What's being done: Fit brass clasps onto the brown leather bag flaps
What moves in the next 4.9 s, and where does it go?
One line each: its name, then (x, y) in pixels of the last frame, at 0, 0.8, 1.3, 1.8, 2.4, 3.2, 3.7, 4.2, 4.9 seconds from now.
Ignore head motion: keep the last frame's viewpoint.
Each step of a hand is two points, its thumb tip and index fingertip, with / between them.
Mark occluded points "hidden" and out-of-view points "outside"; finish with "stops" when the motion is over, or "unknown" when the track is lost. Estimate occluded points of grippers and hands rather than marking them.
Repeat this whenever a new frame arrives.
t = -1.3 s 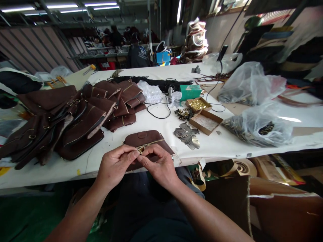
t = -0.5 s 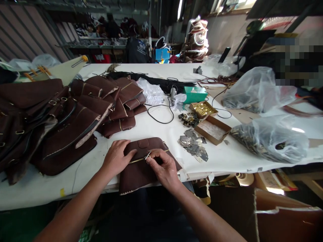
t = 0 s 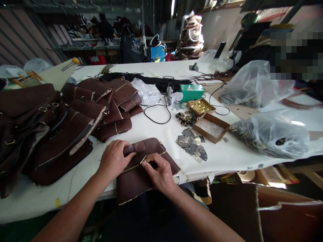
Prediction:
brown leather bag piece with zipper: (142, 168) (139, 194) (145, 207) (149, 221) (149, 216) (146, 214) (148, 221) (153, 218) (154, 234)
brass clasp: (143, 160) (145, 173) (151, 184) (156, 196) (154, 189) (153, 190) (152, 201) (156, 204) (161, 210)
left hand: (133, 152)/(130, 146) (136, 180)/(144, 167) (141, 191)/(154, 170) (145, 199)/(156, 184) (150, 196)/(151, 190) (143, 200)/(144, 169) (146, 206)/(153, 182) (148, 204)/(154, 182) (155, 212)/(161, 192)
right hand: (143, 163)/(146, 165) (145, 178)/(149, 180) (152, 189)/(155, 192) (158, 201)/(162, 201) (156, 193)/(158, 195) (153, 197)/(157, 198) (154, 205)/(158, 208) (157, 207)/(163, 212) (164, 218)/(169, 218)

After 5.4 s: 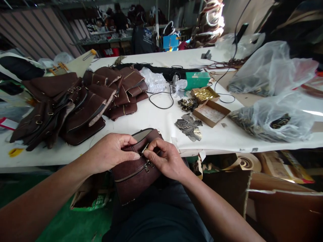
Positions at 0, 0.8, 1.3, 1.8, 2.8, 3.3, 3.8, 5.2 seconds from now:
brown leather bag piece with zipper: (137, 168) (136, 177) (137, 180) (139, 177) (136, 157) (129, 162) (102, 159) (133, 148)
brass clasp: (145, 149) (145, 153) (146, 153) (146, 153) (142, 167) (131, 171) hidden hidden
left hand: (139, 156)/(140, 152) (138, 159)/(140, 155) (139, 161)/(140, 156) (141, 160)/(143, 155) (130, 162)/(138, 161) (124, 166)/(135, 166) unknown
right hand: (145, 152)/(149, 155) (144, 156)/(150, 159) (145, 155)/(151, 159) (146, 154)/(151, 160) (145, 164)/(145, 156) (134, 169)/(135, 166) (107, 172)/(116, 165) (153, 153)/(157, 159)

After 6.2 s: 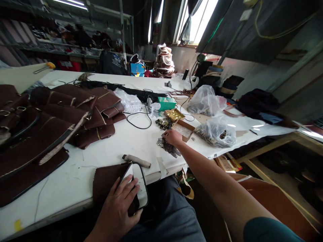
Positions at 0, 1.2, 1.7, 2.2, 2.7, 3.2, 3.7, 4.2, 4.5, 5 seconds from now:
hand tool with wrapped handle: (137, 161) (137, 161) (137, 161) (137, 161) (137, 161) (137, 161) (135, 158) (143, 168) (140, 174) (150, 180)
right hand: (164, 137)/(164, 135) (139, 185)/(138, 183) (140, 184)/(139, 182) (139, 183)/(139, 182) (139, 184)/(138, 183) (142, 176)/(139, 172) (137, 163)/(135, 155) (137, 158)/(141, 166) (130, 171)/(136, 178) (132, 179)/(137, 185)

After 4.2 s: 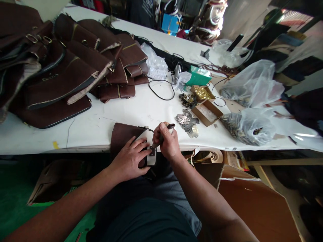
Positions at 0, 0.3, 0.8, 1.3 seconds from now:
hand tool with wrapped handle: (164, 134) (159, 139) (169, 147) (170, 148)
right hand: (161, 123)/(161, 132) (151, 132)/(154, 141) (153, 140)/(156, 147) (158, 142)/(162, 150)

